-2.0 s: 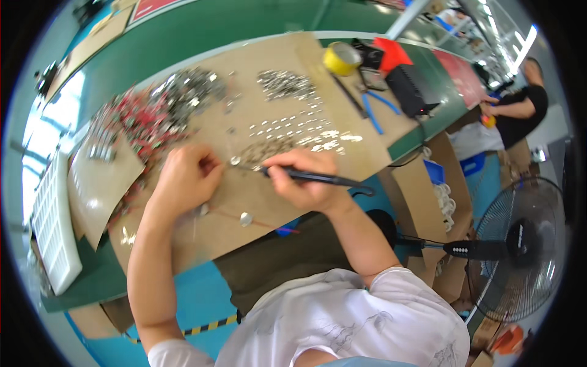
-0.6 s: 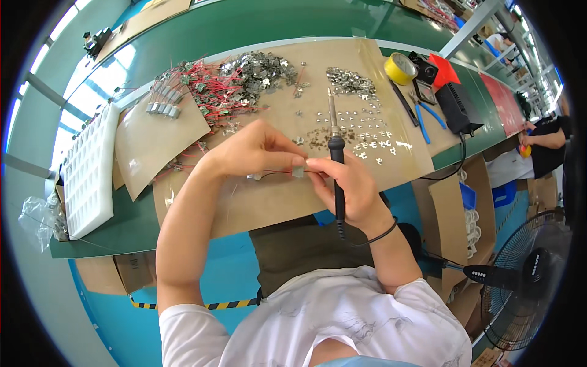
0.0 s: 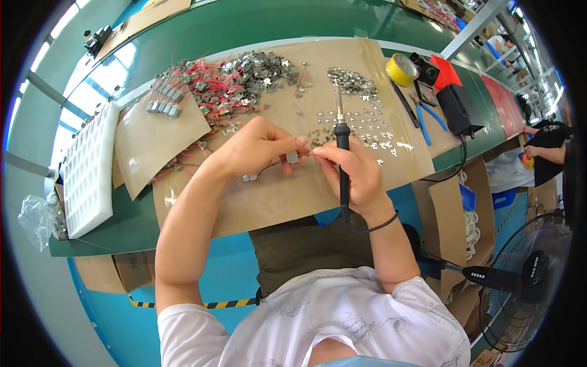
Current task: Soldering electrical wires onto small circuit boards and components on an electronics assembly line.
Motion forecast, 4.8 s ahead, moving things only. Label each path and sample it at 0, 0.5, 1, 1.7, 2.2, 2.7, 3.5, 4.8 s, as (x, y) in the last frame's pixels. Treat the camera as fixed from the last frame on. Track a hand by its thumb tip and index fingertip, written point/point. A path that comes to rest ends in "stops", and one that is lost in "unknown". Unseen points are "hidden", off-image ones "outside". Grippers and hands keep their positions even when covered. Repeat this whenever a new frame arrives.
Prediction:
black soldering iron: (343, 151) (333, 157) (328, 158) (338, 138) (319, 135) (360, 165) (352, 162) (363, 144)
small motor wired to a circuit board: (249, 177) (247, 180) (253, 173) (257, 193) stops
left hand: (299, 157)/(299, 158) (296, 158)/(294, 170) (289, 139)/(289, 141) (284, 144)/(282, 142) stops
right hand: (322, 155)/(321, 148) (321, 165)/(313, 154) (317, 164)/(313, 151) (319, 145)/(315, 133) (310, 140)/(302, 125) (345, 157)/(340, 145) (341, 154)/(334, 145) (351, 124)/(352, 109)

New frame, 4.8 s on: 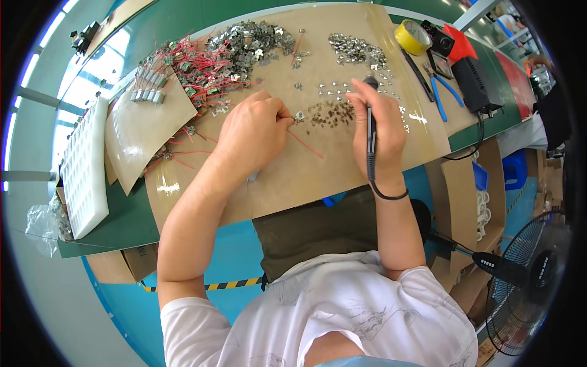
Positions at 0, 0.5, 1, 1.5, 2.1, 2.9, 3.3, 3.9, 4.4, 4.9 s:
black soldering iron: (371, 119) (350, 123) (349, 124) (347, 125) (347, 125) (342, 125) (344, 124) (389, 151) (383, 155) (376, 155)
small metal contact plate: (299, 117) (299, 116) (300, 116) (299, 116) (288, 107) (271, 94) hidden hidden hidden hidden
left hand: (284, 121)/(282, 121) (285, 120)/(282, 120) (286, 121)/(283, 120) (285, 121)/(283, 119) (270, 110)/(267, 109) (253, 32)/(257, 21) (279, 76)/(277, 83) (298, 108)/(296, 107) (303, 115)/(299, 114) (298, 118)/(294, 117)
right hand: (357, 97)/(358, 79) (340, 113)/(332, 96) (338, 116)/(330, 98) (335, 118)/(328, 100) (335, 117)/(329, 100) (334, 119)/(326, 104) (335, 120)/(328, 104) (370, 144)/(371, 128) (363, 142)/(361, 131) (355, 143)/(357, 131)

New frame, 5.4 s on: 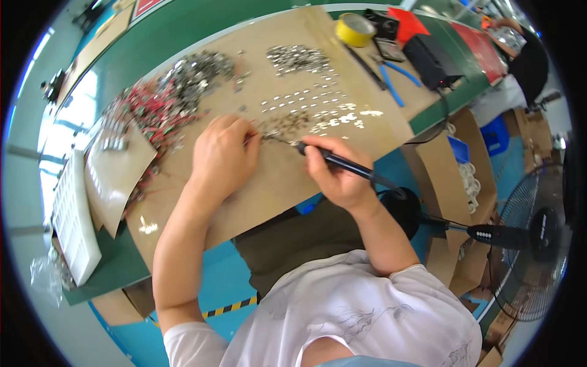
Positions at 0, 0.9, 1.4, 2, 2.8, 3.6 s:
left hand: (252, 138)/(248, 138) (241, 122)/(238, 119) (242, 126)/(240, 123) (253, 133)/(250, 131) (256, 137)/(252, 136) (257, 137)/(253, 136)

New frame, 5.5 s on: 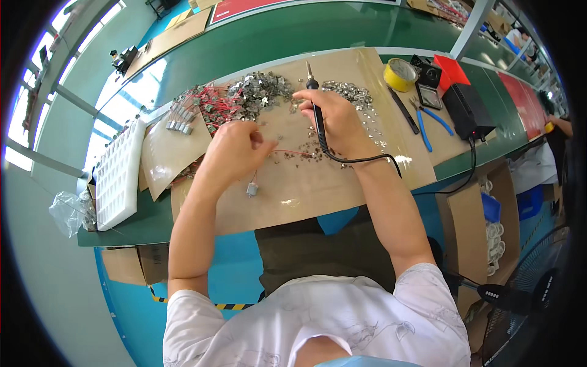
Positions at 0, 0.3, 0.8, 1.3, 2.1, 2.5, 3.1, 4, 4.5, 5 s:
black soldering iron: (318, 115) (318, 116) (326, 114) (317, 115) (312, 131) (285, 130) (286, 133) (307, 132) (307, 133) (305, 146)
left hand: (273, 144)/(260, 141) (259, 171)/(250, 171) (109, 132)/(108, 138) (92, 171)/(91, 177) (171, 132)/(169, 124) (157, 129)/(154, 123) (160, 131)/(159, 123) (208, 155)/(211, 140) (251, 187)/(255, 173) (253, 112)/(252, 115)
right hand: (306, 112)/(297, 97) (306, 111)/(297, 96) (311, 113)/(303, 100) (308, 116)/(300, 103) (304, 138)/(291, 127) (298, 142)/(282, 128) (294, 140)/(279, 127) (308, 134)/(292, 126) (305, 137)/(291, 128) (301, 150)/(288, 142)

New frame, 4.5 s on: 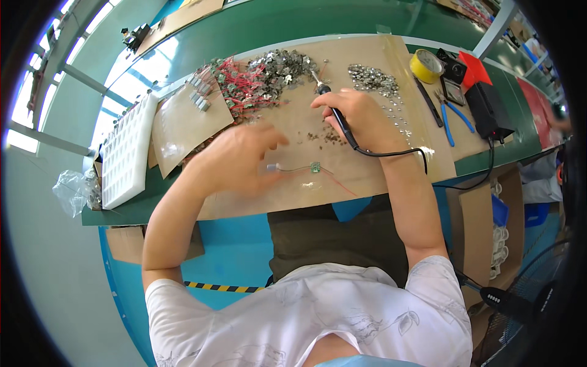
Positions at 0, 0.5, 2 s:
black soldering iron: (337, 113) (334, 125) (372, 158)
left hand: (275, 163)/(280, 149) (282, 85)/(281, 89) (303, 133)/(299, 131)
right hand: (334, 116)/(320, 106) (330, 129)/(317, 119) (359, 147)/(354, 138)

